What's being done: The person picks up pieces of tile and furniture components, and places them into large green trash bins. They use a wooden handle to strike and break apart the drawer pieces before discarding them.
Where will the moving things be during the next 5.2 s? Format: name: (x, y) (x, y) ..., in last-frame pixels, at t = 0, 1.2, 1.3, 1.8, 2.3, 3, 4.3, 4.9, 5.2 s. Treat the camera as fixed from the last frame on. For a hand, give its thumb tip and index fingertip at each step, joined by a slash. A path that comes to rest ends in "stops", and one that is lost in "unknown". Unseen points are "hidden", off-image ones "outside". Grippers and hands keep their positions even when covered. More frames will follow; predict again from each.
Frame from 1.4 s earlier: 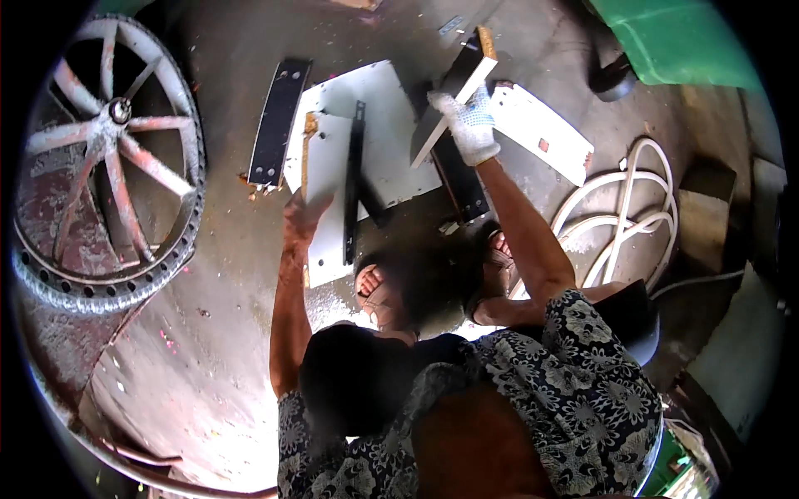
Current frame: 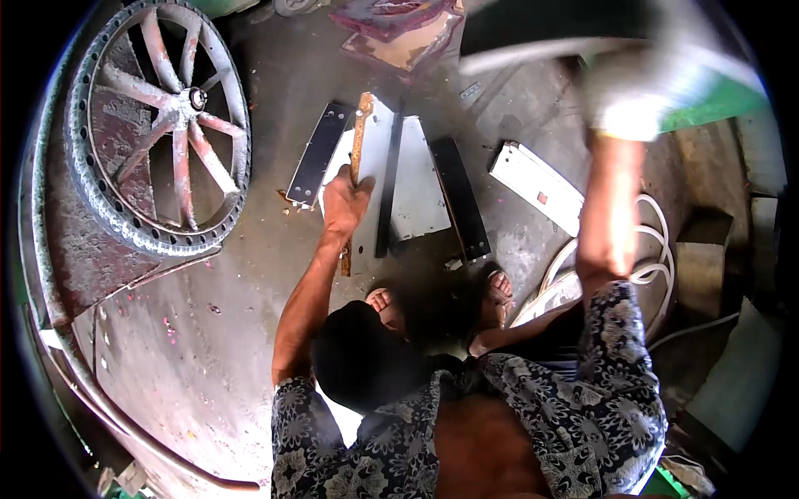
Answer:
white drawer side panel: (367, 181) (328, 215) (333, 207) (313, 202) (300, 175) (360, 195) (314, 277) (334, 269) (342, 267)
black drawer side panel with white edge: (562, 31) (462, 135) (462, 141) (429, 177) (459, 193) stops
metal drawer slide rail: (390, 185) (347, 202) (340, 201) (304, 197) (330, 171) (394, 199) hidden hidden (370, 266)
left hand: (371, 178)/(357, 179) (311, 203)/(330, 203) (319, 198)/(344, 197) (298, 206)/(319, 207) (311, 209)/(302, 217) (369, 203)/(353, 214) (276, 206)/(272, 224) (292, 189)/(294, 207) (300, 187)/(300, 206)
right hand: (525, 47)/(592, 21) (450, 120)/(457, 104) (451, 126)/(457, 114) (412, 151)/(425, 142) (389, 155)/(398, 146) (369, 137)/(387, 114) (290, 232)/(293, 215) (304, 206)/(306, 197) (315, 203)/(318, 197)

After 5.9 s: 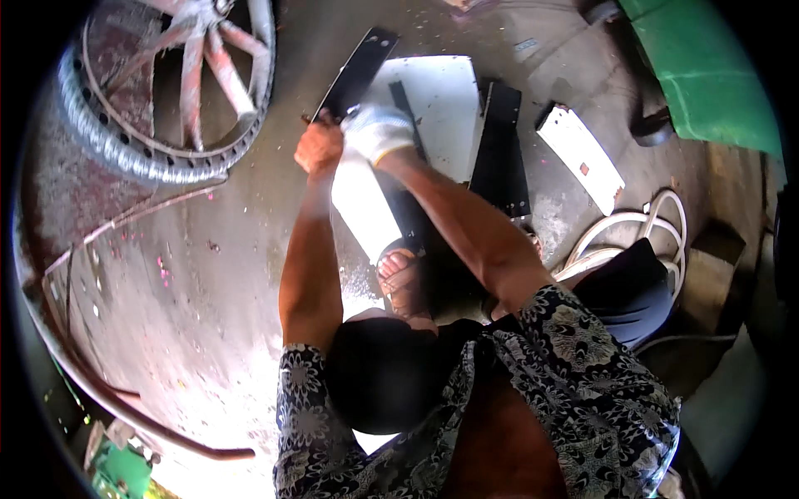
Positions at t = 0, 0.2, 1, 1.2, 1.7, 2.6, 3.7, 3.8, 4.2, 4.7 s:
white drawer side panel: (365, 210) (351, 217) (342, 209) (339, 210) (344, 225) (322, 213) stops
black marble-patterned panel: (356, 77) (356, 77) (356, 77) (356, 77) (356, 77) (356, 77) (342, 64) (315, 66) (321, 63) (326, 74)
metal drawer slide rail: (399, 206) (380, 214) (483, 191) (520, 152) (547, 176) (583, 211) (552, 248) stops
black metal drawer slide rail: (404, 110) (404, 110) (404, 110) (404, 110) (389, 130) (551, 171) (541, 184) stops
small metal bracket: (526, 46) (526, 46) (526, 46) (526, 46) (526, 46) hidden (526, 42) (511, 36) hidden hidden
left hand: (327, 110)/(323, 134) (291, 126)/(299, 147) (281, 135)/(280, 157) (283, 134)/(280, 155) (300, 158)/(288, 166) (266, 136)/(259, 149) (325, 111)/(317, 114) (299, 115)/(291, 118) (307, 107)/(297, 112) (311, 106)/(292, 109)
right hand: (347, 123)/(354, 125) (327, 134)/(332, 135) (549, 123)/(544, 135) (583, 82)/(581, 104) (370, 127)/(381, 122) (541, 164)/(545, 166) (513, 53)/(522, 56) (503, 49)/(510, 54) (518, 66)/(521, 68) (560, 202)/(566, 206)

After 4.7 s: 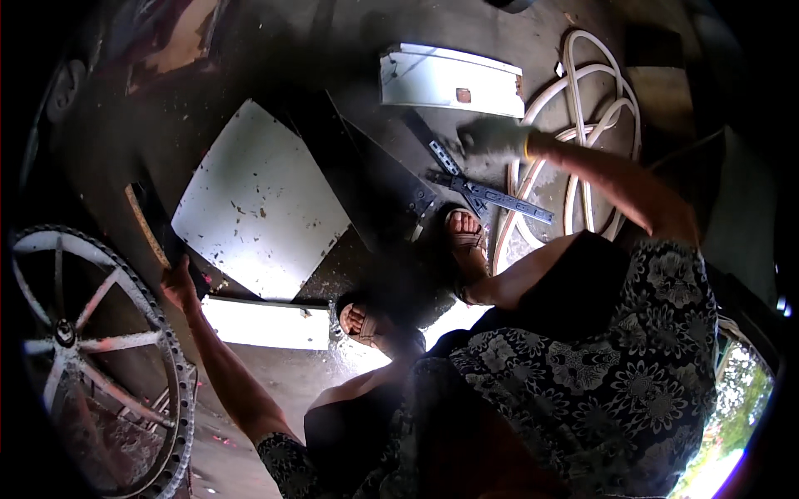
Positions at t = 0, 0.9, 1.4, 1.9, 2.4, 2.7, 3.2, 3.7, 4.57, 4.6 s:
black drawer side panel with white edge: (343, 181) (343, 181) (343, 181) (343, 181) (343, 181) (343, 181) (343, 181) (309, 174) (286, 251) (284, 259)
black marble-patterned panel: (162, 237) (257, 349) (256, 337) stops
white drawer front panel with brown patch: (452, 81) (422, 77) (423, 69) (434, 85) (417, 114) (406, 129) (411, 119) (408, 111) (419, 107) (419, 107)
left hand: (183, 253)/(175, 267) (278, 359)/(269, 371) (282, 342)/(272, 356) (275, 340)/(262, 348) (273, 340)/(267, 353) (272, 342)/(265, 355) (312, 278)/(283, 273) (361, 193)/(297, 182) (280, 278)/(299, 264) (281, 279)/(299, 267)
right hand: (463, 154)/(473, 149) (432, 103)/(419, 58) (423, 59)/(430, 39) (435, 69)/(447, 45) (433, 98)/(434, 91) (426, 154)/(419, 125) (435, 134)/(439, 117) (433, 106)/(436, 89) (355, 170)/(359, 148) (351, 177)/(353, 157)

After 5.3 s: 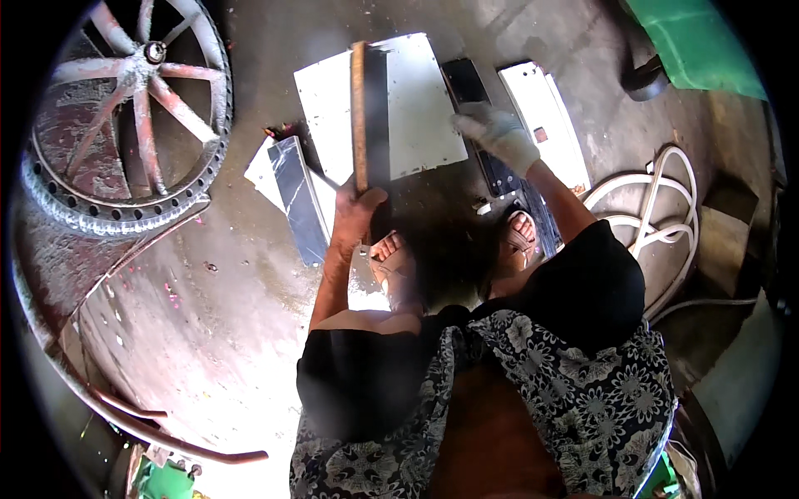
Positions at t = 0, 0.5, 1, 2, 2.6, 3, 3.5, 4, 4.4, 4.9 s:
black drawer side panel with white edge: (371, 131) (402, 110) (393, 152) (428, 157) (402, 182) (399, 192) (417, 162) (419, 156) (409, 153) (361, 176)
black marble-patterned panel: (300, 200) (300, 200) (300, 200) (300, 200) (300, 200) (300, 200) (301, 197) (340, 188) (345, 182) (371, 45)
thin black drawer runner: hidden (426, 186) (415, 131) (448, 174) hidden hidden hidden hidden hidden hidden
left hand: (383, 195)/(378, 187) (380, 155)/(349, 130) (342, 102)/(343, 108) (438, 155)/(423, 129) (395, 189)/(412, 207) (402, 222)/(408, 208) (412, 213)/(423, 210) (406, 204)/(418, 197) (409, 200)/(420, 193) (367, 195)/(365, 191)
right hand: (463, 130)/(459, 115) (403, 117)/(386, 119) (398, 152)/(388, 146) (452, 91)/(454, 85) (540, 135)/(544, 136) (514, 113)/(513, 105) (305, 231)/(289, 229) (318, 202)/(314, 192) (338, 181)/(338, 155) (352, 13)/outside

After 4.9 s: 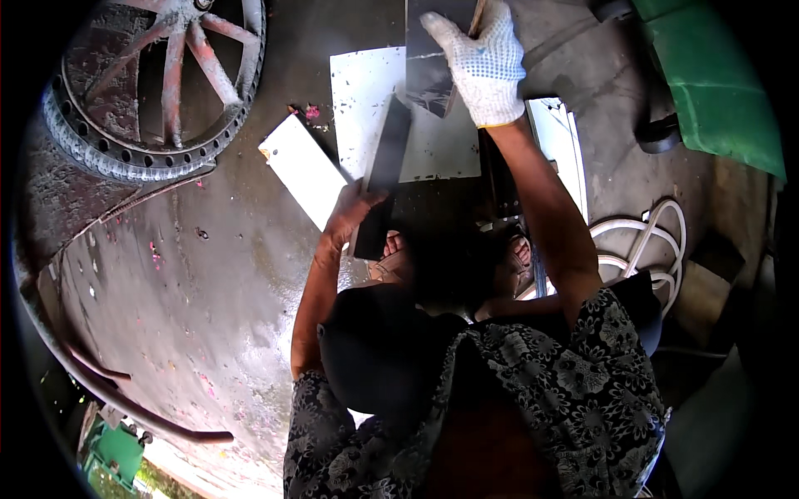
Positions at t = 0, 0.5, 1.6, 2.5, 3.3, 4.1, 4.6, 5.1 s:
black drawer side panel with white edge: (383, 172) (374, 164) (361, 160) (352, 152) (344, 125) (320, 176) stops
black drawer side panel: (502, 185) (502, 185) (502, 185) (502, 185) (502, 185) (502, 185) (507, 136) (445, 121)
black marble-patterned panel: (437, 50) (424, 69) (473, 17) (447, 100) (453, 89) stops
thin black drawer runner: hidden hidden hidden (381, 161) (406, 167) (544, 234) (550, 250) (557, 268)
left hand: (384, 193)/(381, 189) (369, 185)/(353, 186) (352, 184)/(343, 178) (351, 194)/(350, 178) (353, 97)/(343, 102) (322, 155)/(308, 163) (321, 164)/(299, 159) (344, 90)/(320, 74)
right hand: (432, 14)/(467, 7) (422, 99)/(435, 96) (474, 13)/(495, 4) (449, 118)/(474, 120) (441, 80)/(445, 91) (535, 198)/(545, 199) (490, 149)/(522, 136) (450, 148)/(456, 98)

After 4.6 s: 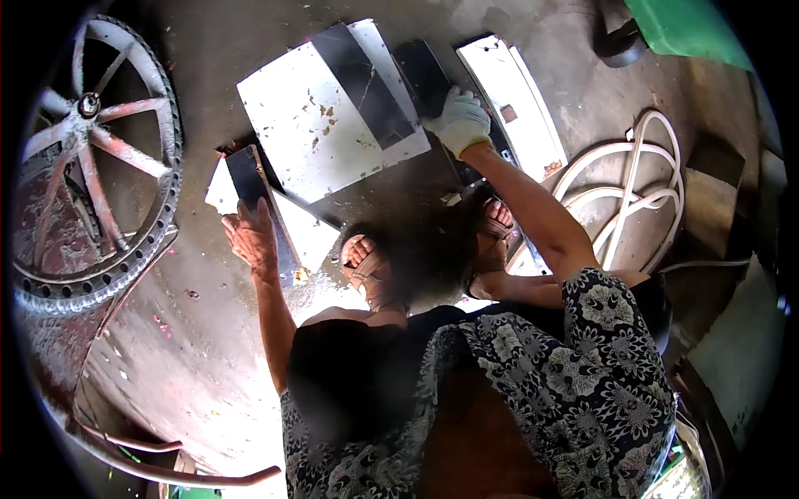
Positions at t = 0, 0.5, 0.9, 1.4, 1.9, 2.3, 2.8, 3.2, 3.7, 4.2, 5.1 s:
black drawer side panel: (437, 102) (349, 123) (312, 190) (305, 201) (306, 197) (306, 188) (297, 181) (295, 183) (308, 183) (330, 180) (293, 202)
black marble-patterned panel: (363, 86) (363, 86) (363, 86) (363, 86) (357, 84) (358, 88) (348, 98) (96, 171) (102, 172) (241, 84) (301, 98)
thin black drawer runner: (525, 209) (536, 227) (536, 227) (536, 227) (536, 227) (536, 227) (536, 227) (536, 227) (536, 227) hidden hidden
left hand: (262, 201)/(242, 204) (230, 144)/(206, 135) (311, 230)/(315, 212) (313, 239)/(332, 226) (328, 231)/(336, 219) (328, 225)/(324, 211) (318, 221)/(319, 219) (310, 221)/(304, 225) (327, 230)/(316, 237) (339, 233)/(329, 236) (307, 244)/(307, 241)
right hand: (428, 119)/(459, 92) (376, 142)/(360, 88) (311, 177)/(286, 181) (360, 91)/(361, 69) (361, 95)/(390, 55) (360, 97)/(390, 59) (359, 109)/(386, 101) (157, 63)/(188, 16) (189, 57)/(211, 20) (313, 121)/(324, 101) (356, 94)/(364, 62)

